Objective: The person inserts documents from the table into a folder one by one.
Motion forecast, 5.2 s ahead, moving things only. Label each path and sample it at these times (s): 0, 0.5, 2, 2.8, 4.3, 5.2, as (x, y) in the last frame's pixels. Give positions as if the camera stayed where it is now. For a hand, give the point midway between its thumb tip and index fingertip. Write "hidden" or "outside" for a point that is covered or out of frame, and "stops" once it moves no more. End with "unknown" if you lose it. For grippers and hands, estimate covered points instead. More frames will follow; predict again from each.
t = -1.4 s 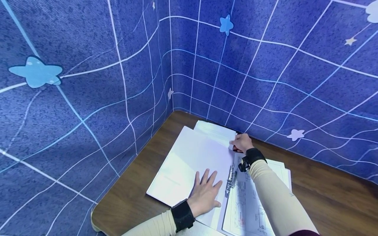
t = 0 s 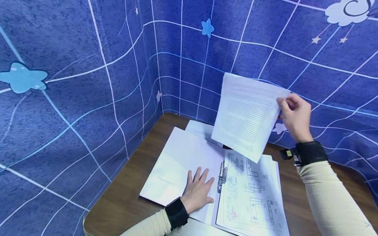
white printed text sheet: (248, 117) (271, 146) (258, 193) (254, 194) stops
right hand: (274, 101) (299, 125) (279, 171) (276, 174) (277, 182) (274, 177)

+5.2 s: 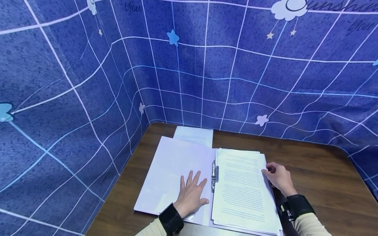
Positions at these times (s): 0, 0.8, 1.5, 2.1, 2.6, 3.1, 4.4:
white printed text sheet: (241, 187) (241, 188) (225, 189) stops
right hand: (261, 169) (263, 168) (261, 142) (234, 133) (215, 135) (209, 136) (200, 143)

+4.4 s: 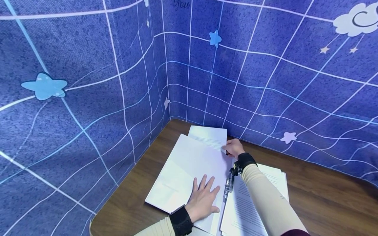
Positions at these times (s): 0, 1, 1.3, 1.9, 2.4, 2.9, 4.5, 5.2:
white printed text sheet: (208, 137) (209, 129) (214, 125) (252, 124) (286, 155) (292, 186) (260, 203) (258, 203)
right hand: (219, 148) (223, 134) (232, 126) (275, 120) (315, 146) (318, 173) (282, 189) (281, 190)

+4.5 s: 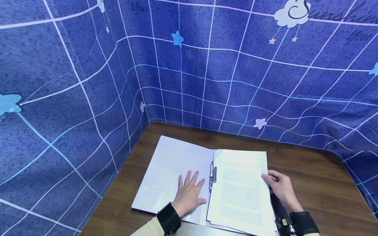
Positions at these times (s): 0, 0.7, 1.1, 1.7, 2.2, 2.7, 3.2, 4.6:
right hand: (258, 173) (258, 174) (257, 173) (250, 181) (241, 195) stops

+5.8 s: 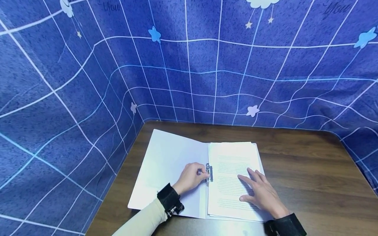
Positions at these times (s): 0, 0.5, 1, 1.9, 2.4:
left hand: (203, 177) (205, 177) (206, 175) (190, 167) (151, 164)

